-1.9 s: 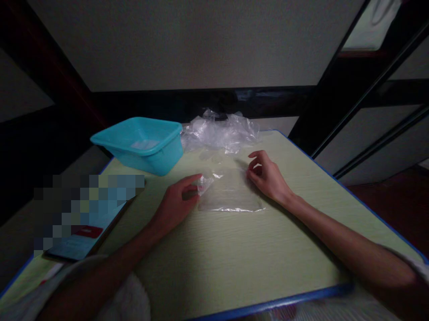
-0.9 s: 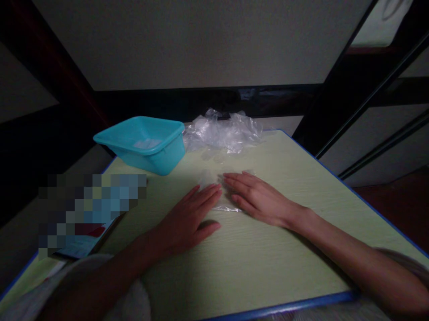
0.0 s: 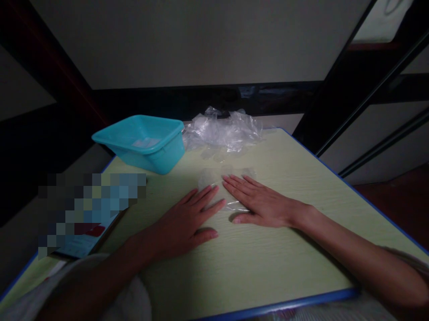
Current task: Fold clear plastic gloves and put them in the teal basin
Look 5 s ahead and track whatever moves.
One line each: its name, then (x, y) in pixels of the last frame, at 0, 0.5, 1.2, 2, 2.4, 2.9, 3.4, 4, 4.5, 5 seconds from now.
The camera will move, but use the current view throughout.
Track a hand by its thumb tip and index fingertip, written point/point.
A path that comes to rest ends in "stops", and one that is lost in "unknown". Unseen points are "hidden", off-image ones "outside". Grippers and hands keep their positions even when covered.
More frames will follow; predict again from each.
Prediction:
clear plastic glove: (227, 193) (226, 193) (229, 190) (229, 189) (228, 190) (228, 192) (229, 197) (231, 217) (231, 236) (234, 237)
left hand: (214, 233)/(226, 203) (209, 214)/(216, 191) (193, 188)/(196, 179) (193, 180)/(195, 175) (194, 180)/(195, 174) (201, 182)/(199, 167) (203, 185)/(204, 189) (189, 281)/(207, 268) (202, 215)/(208, 220) (202, 213)/(205, 218)
right hand: (231, 225)/(222, 185) (232, 224)/(222, 184) (252, 168)/(251, 164) (247, 162)/(252, 165) (240, 175)/(243, 167) (242, 177)/(242, 173) (252, 187)/(251, 183) (311, 258)/(285, 247) (259, 219)/(251, 217) (235, 228)/(226, 224)

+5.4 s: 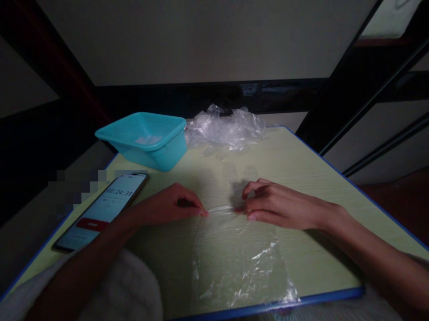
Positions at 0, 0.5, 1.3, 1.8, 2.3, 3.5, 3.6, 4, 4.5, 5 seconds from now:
clear plastic glove: (236, 235) (235, 235) (229, 231) (227, 232) (231, 232) (233, 201) (233, 201) (233, 202) (232, 202) (236, 204)
left hand: (205, 212)/(207, 218) (203, 211)/(210, 216) (205, 209)/(212, 214) (210, 216)/(220, 217) (210, 208)/(233, 213) (218, 206)/(226, 197) (218, 206)/(225, 197) (212, 202)/(216, 190) (201, 196)/(197, 167) (222, 216)/(226, 194)
right hand: (246, 222)/(248, 225) (253, 233)/(256, 230) outside/(259, 316) (270, 315)/(275, 316) (271, 282)/(281, 293) (239, 177)/(242, 181) (239, 178)/(241, 182) (238, 181)/(238, 180) (244, 183)/(235, 175) (241, 181)/(234, 174)

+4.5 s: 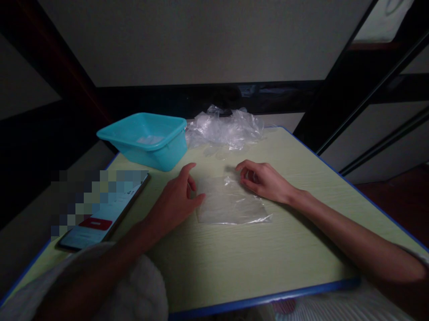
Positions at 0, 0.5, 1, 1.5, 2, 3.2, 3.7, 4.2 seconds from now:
clear plastic glove: (232, 200) (236, 202) (228, 204) (238, 202) (237, 201) (235, 197) (239, 190) (236, 201)
left hand: (202, 194)/(198, 166) (223, 214)/(226, 192) (226, 218)/(225, 193) (226, 218)/(226, 191) (222, 214)/(227, 193) (220, 224)/(219, 215) (210, 195)/(211, 202) (200, 180)/(202, 188)
right hand: (244, 181)/(235, 174) (241, 180)/(234, 173) (230, 208)/(217, 187) (256, 224)/(240, 178) (271, 226)/(247, 195) (258, 203)/(261, 209) (275, 181)/(271, 187) (267, 173)/(270, 178)

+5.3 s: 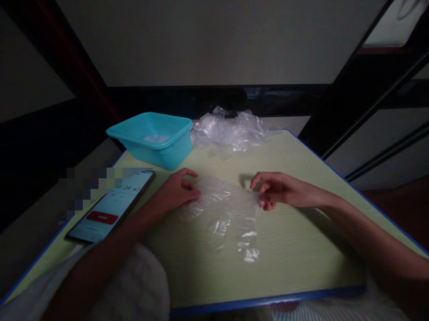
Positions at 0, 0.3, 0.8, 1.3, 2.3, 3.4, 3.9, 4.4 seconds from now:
left hand: (201, 194)/(198, 180) (201, 187)/(196, 173) (208, 183)/(200, 169) (204, 179)/(198, 167) (192, 186)/(200, 174) (210, 201)/(228, 189) (209, 198)/(223, 187) (205, 195)/(217, 185)
right hand: (259, 202)/(253, 192) (263, 230)/(260, 228) (245, 195)/(234, 182) (239, 197)/(229, 181) (255, 194)/(237, 195) (257, 225)/(241, 209) unknown

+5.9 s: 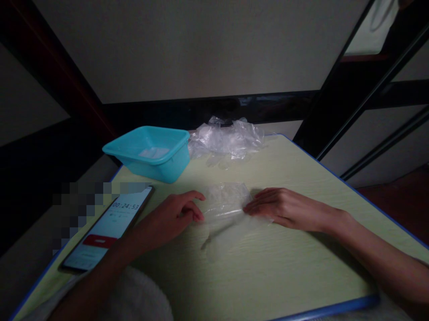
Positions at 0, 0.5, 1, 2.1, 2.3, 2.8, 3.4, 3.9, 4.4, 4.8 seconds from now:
clear plastic glove: (229, 214) (228, 202) (226, 194) (225, 196) (225, 196) (230, 196) (230, 196) (230, 195) (229, 203) (232, 205)
left hand: (194, 211)/(208, 203) (196, 208)/(204, 195) (203, 209)/(200, 188) (199, 206)/(198, 183) (201, 201)/(200, 182) (230, 234)/(231, 201) (230, 235)/(233, 205) (220, 222)/(226, 211) (207, 206)/(211, 202) (217, 216)/(230, 200)
right hand: (258, 216)/(245, 220) (248, 198)/(251, 207) (243, 191)/(245, 185) (250, 190)/(244, 175) (250, 187)/(241, 178) (234, 222)/(228, 185) (237, 223)/(230, 186) (241, 220)/(235, 189) (249, 245)/(232, 209) (249, 288)/(218, 235)

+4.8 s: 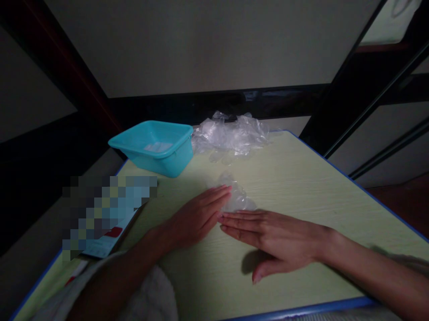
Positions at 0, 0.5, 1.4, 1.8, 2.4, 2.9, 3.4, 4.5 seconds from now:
clear plastic glove: (234, 200) (233, 206) (226, 209) (229, 209) (228, 209) (228, 210) (227, 208) (247, 234)
left hand: (219, 210)/(232, 195) (227, 225)/(240, 206) (212, 206)/(222, 197) (220, 219)/(226, 215) (220, 218)/(226, 215) (219, 219)/(227, 217) (219, 218)/(227, 216) (217, 201)/(252, 241)
right hand: (249, 281)/(220, 229) outside/(214, 244) (243, 253)/(231, 238) (247, 231)/(242, 230) (245, 220)/(240, 217) (246, 230)/(241, 224) (243, 225)/(239, 222) (256, 211)/(258, 218)

